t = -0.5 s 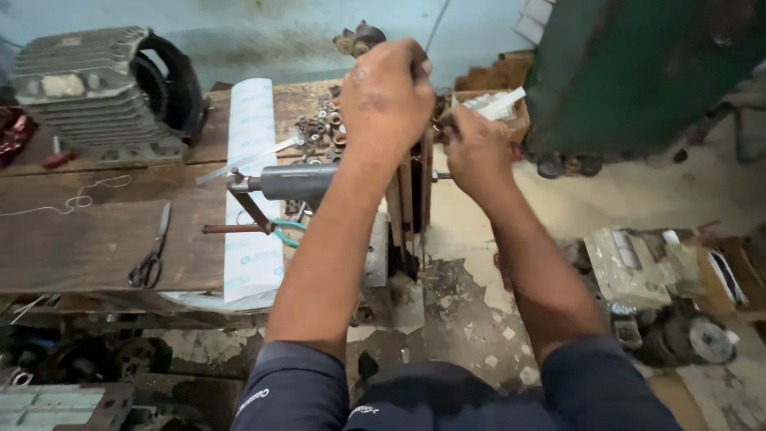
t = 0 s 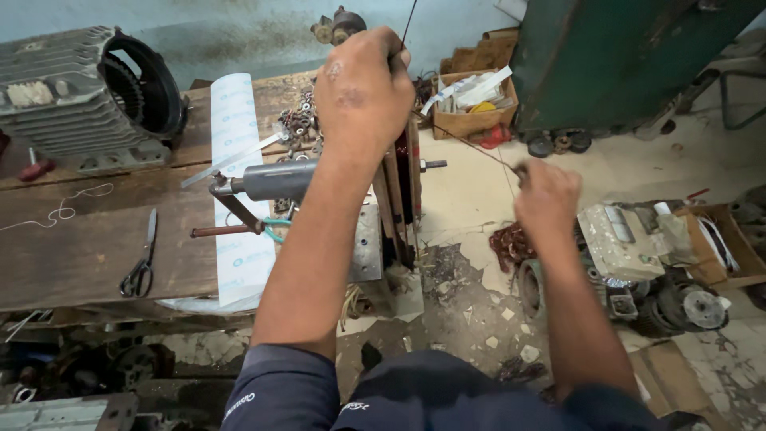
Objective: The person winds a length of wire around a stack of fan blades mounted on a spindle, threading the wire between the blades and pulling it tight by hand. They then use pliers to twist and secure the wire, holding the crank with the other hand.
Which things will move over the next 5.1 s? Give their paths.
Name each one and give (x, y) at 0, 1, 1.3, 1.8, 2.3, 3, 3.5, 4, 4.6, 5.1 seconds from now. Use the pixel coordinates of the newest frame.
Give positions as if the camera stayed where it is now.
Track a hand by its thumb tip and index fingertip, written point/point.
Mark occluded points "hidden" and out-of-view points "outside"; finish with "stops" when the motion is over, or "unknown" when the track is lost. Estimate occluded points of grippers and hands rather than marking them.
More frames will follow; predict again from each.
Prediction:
thin dark copper wire: (419, 110) (417, 89) (408, 79) (409, 65) (408, 68) (425, 44) (446, 51) (442, 53) (387, 54) (407, 44)
left hand: (401, 53)/(393, 57) (402, 55)/(395, 56) (402, 56)/(397, 59) (400, 51)/(396, 54) (396, 52)/(390, 49) (421, 59)/(420, 49) (437, 55)/(447, 48) (437, 57)/(447, 48) (384, 8)/(356, 7) (397, 53)/(402, 40)
right hand: (523, 182)/(518, 172) (465, 141)/(456, 130) (580, 226)/(585, 218) (432, 175)/(446, 146) (431, 79)/(427, 75) (415, 55)/(399, 29) (431, 46)/(420, 28) (423, 64)/(417, 44) (419, 61)/(429, 57) (418, 49)/(410, 43)

